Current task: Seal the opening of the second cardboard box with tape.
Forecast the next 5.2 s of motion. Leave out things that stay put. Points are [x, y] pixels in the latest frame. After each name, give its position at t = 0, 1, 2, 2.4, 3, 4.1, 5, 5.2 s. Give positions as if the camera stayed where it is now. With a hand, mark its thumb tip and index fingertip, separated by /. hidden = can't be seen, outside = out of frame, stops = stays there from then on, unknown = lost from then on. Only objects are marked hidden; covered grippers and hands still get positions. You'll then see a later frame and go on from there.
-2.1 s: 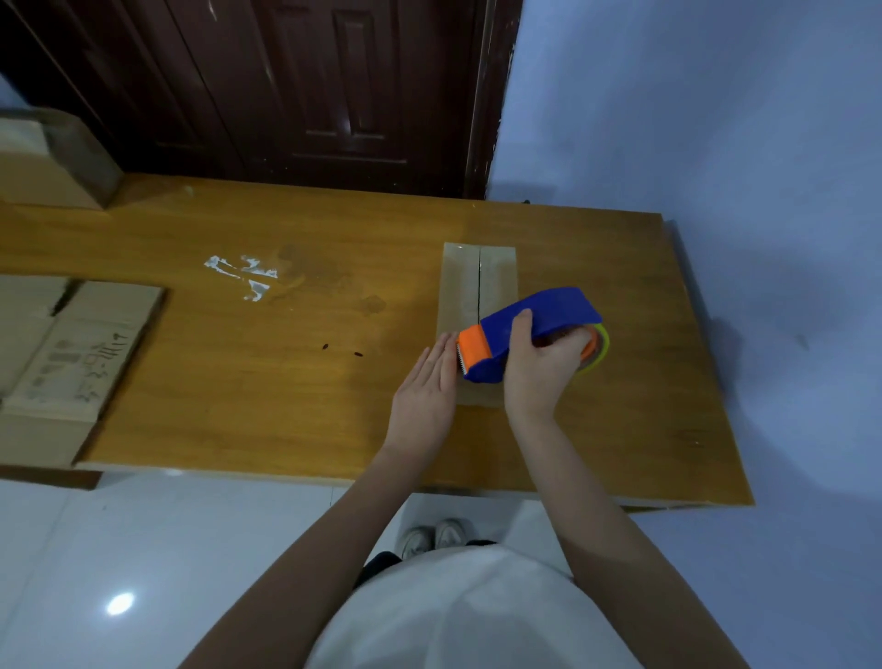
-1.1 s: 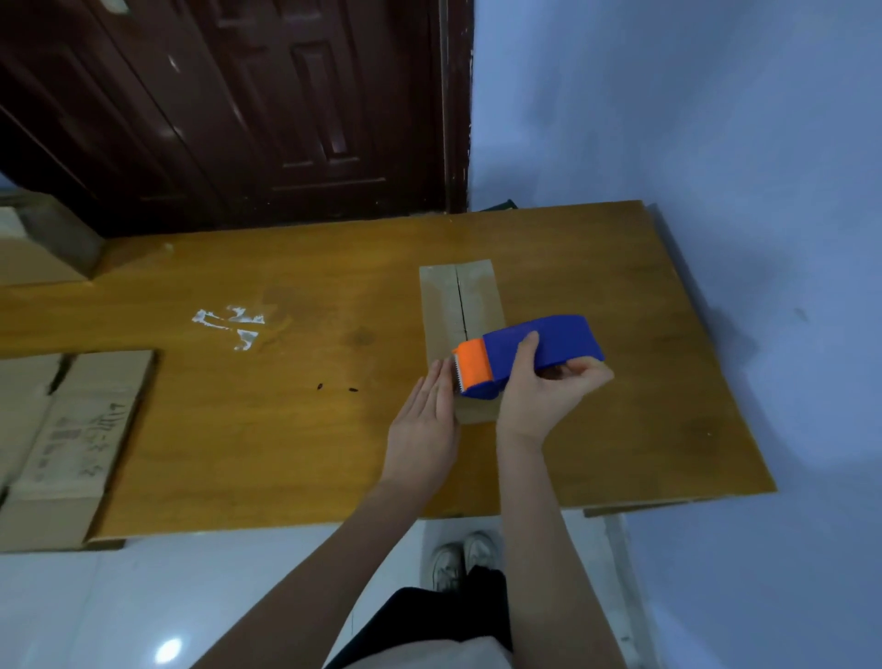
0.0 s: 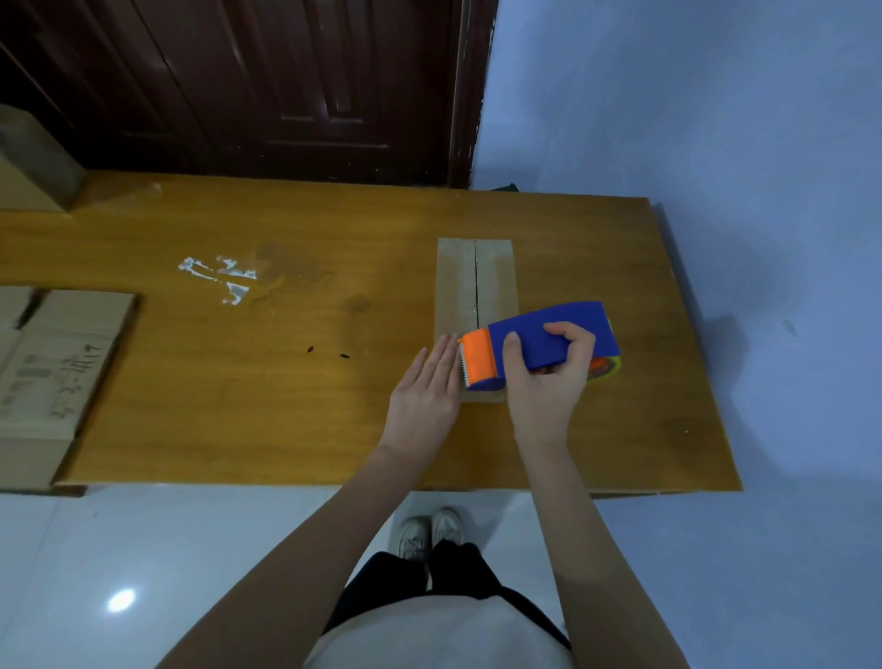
blue and orange tape dispenser: [540, 345] [570, 343] [485, 333] [494, 326] [566, 325] [570, 342] [584, 334] [582, 337]
small plain cardboard box: [475, 312] [490, 313] [418, 309] [419, 309] [424, 309] [438, 311] stops
left hand: [450, 392]/[456, 351] [467, 382]/[479, 353] [411, 383]/[400, 334] [407, 381]/[406, 338] [417, 370]/[411, 334] [421, 395]/[441, 345] [443, 387]/[490, 343] [450, 395]/[495, 348]
right hand: [514, 336]/[548, 328] [569, 323]/[605, 319] [458, 331]/[509, 313] [473, 312]/[514, 298] [544, 313]/[586, 302] [550, 330]/[593, 320] [575, 317]/[614, 309] [577, 319]/[615, 314]

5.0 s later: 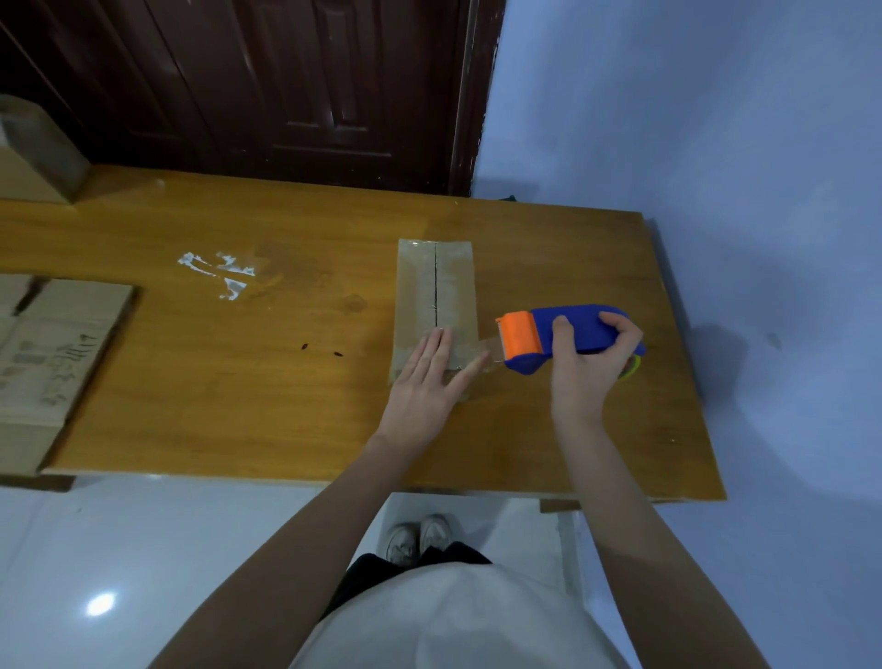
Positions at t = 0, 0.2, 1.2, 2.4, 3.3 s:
blue and orange tape dispenser: [571, 337] [570, 340] [558, 358] [587, 343] [552, 354]
left hand: [433, 386]/[480, 343] [440, 395]/[485, 349] [462, 386]/[467, 378] [446, 364]/[472, 345] [454, 371]/[481, 348]
right hand: [563, 320]/[601, 314] [564, 322]/[602, 319] [555, 342]/[585, 340] [580, 327]/[615, 325] [523, 337]/[550, 325]

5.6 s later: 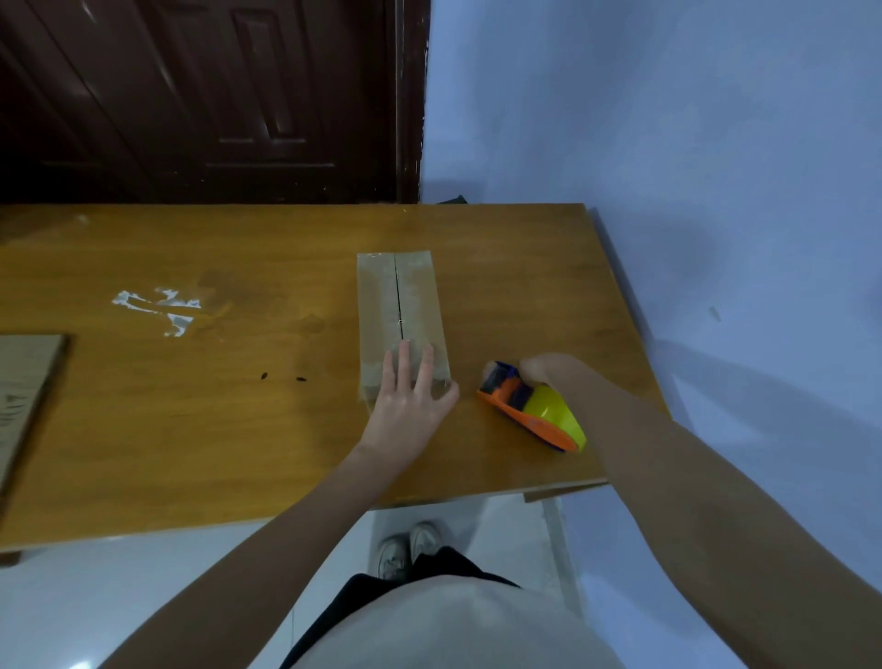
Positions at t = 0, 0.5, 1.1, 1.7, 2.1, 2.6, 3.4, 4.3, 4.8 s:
blue and orange tape dispenser: hidden [525, 402] [545, 410] stops

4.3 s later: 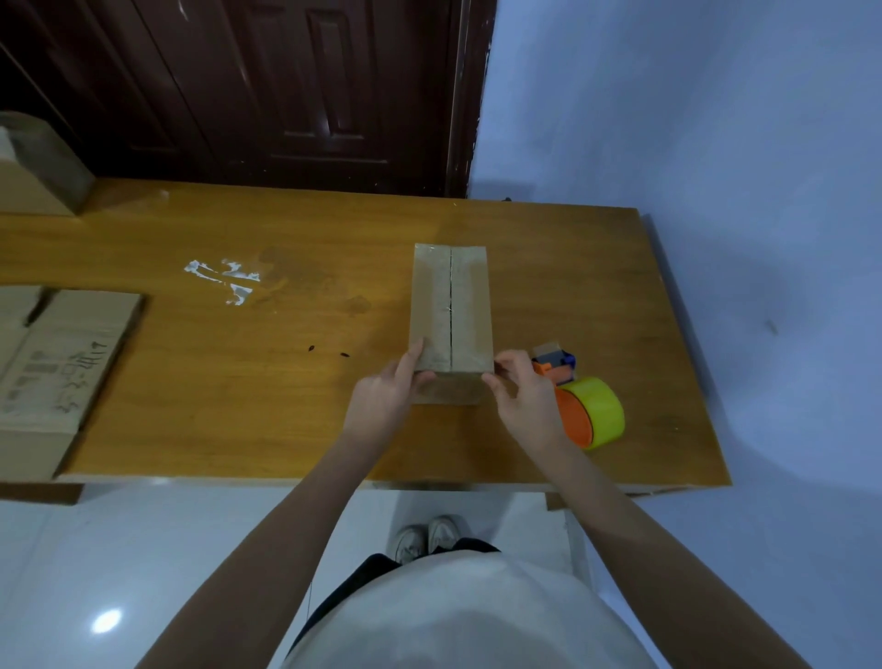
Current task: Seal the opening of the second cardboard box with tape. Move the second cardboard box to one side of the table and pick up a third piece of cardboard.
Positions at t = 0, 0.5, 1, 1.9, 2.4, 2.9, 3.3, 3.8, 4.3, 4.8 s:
small plain cardboard box: [451, 319] [451, 319] [450, 320] [455, 311] [421, 299] [388, 287] [299, 257] [188, 289] [36, 320] [36, 273]
left hand: [432, 368]/[416, 342] [423, 378]/[413, 342] [386, 404]/[410, 344] [428, 316]/[410, 336] unknown
right hand: [486, 375]/[493, 357] [457, 380]/[480, 364] [495, 370]/[479, 355] [483, 343]/[441, 348] unknown

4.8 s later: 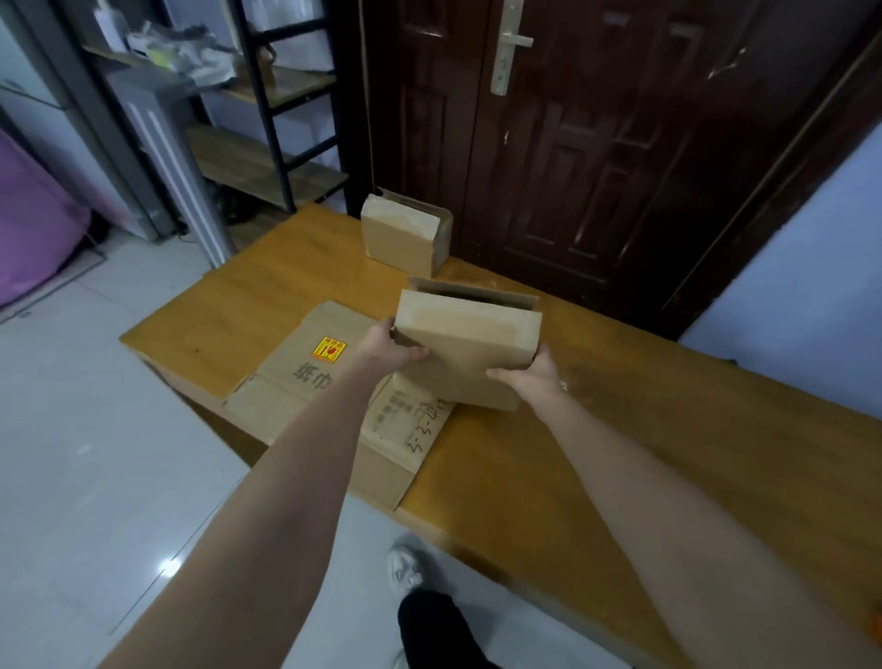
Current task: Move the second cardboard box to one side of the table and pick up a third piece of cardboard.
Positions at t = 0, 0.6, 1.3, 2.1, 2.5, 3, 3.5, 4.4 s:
small plain cardboard box: [466, 345] [516, 283] [524, 284] stops
printed cardboard box with yellow sticker: [345, 400] [345, 400] [345, 400] [345, 400] [349, 391] [348, 398] [436, 474] [814, 611]
left hand: [431, 347]/[395, 318] [483, 279]/[465, 257] [454, 289]/[458, 270] [330, 346]/[328, 337] [306, 354]/[286, 342] [320, 367]/[298, 357] [422, 416]/[410, 381] [750, 496]/[716, 443]
right hand: [486, 368]/[524, 345] [526, 302]/[570, 293] [527, 330]/[548, 335] [434, 414]/[434, 420] [400, 426]/[436, 436] [383, 415]/[440, 444] [460, 509]/[503, 579] outside

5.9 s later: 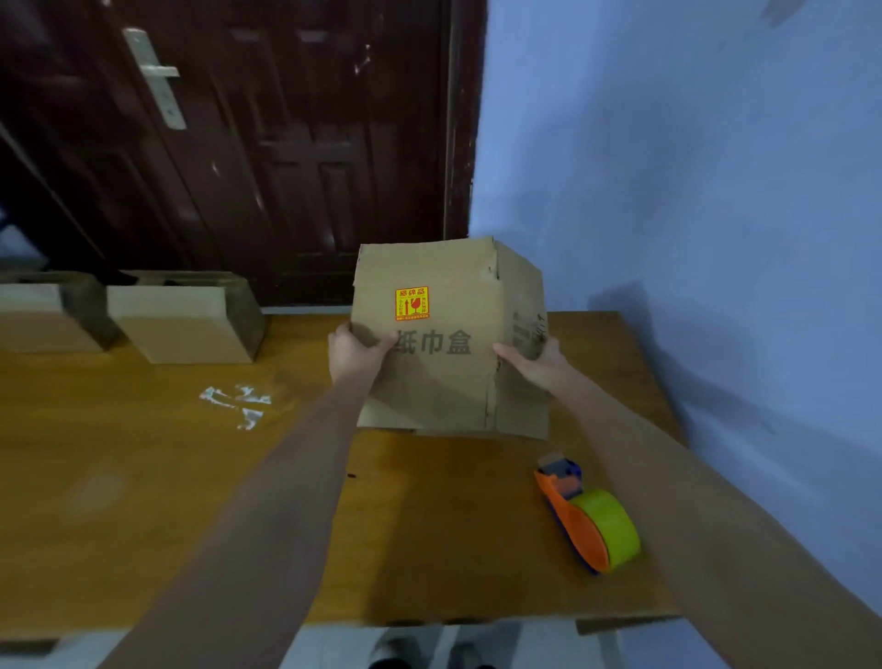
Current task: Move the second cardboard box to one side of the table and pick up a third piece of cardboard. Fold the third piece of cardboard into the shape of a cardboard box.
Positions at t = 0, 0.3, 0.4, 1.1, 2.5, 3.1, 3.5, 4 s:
printed cardboard box with yellow sticker: [449, 339] [424, 344] [421, 341] [425, 354] [429, 387] stops
left hand: [398, 333]/[349, 323] [382, 340]/[330, 330] [379, 340]/[328, 330] [361, 335]/[345, 331] [351, 346]/[349, 339] [357, 364]/[351, 348] [320, 348]/[345, 345] [352, 372]/[355, 360]
right hand: [489, 340]/[546, 337] [472, 351]/[513, 334] [472, 350]/[510, 332] [471, 379]/[499, 331] [504, 354]/[505, 356] [509, 369]/[507, 358] [533, 343]/[509, 344] [506, 379]/[508, 356]

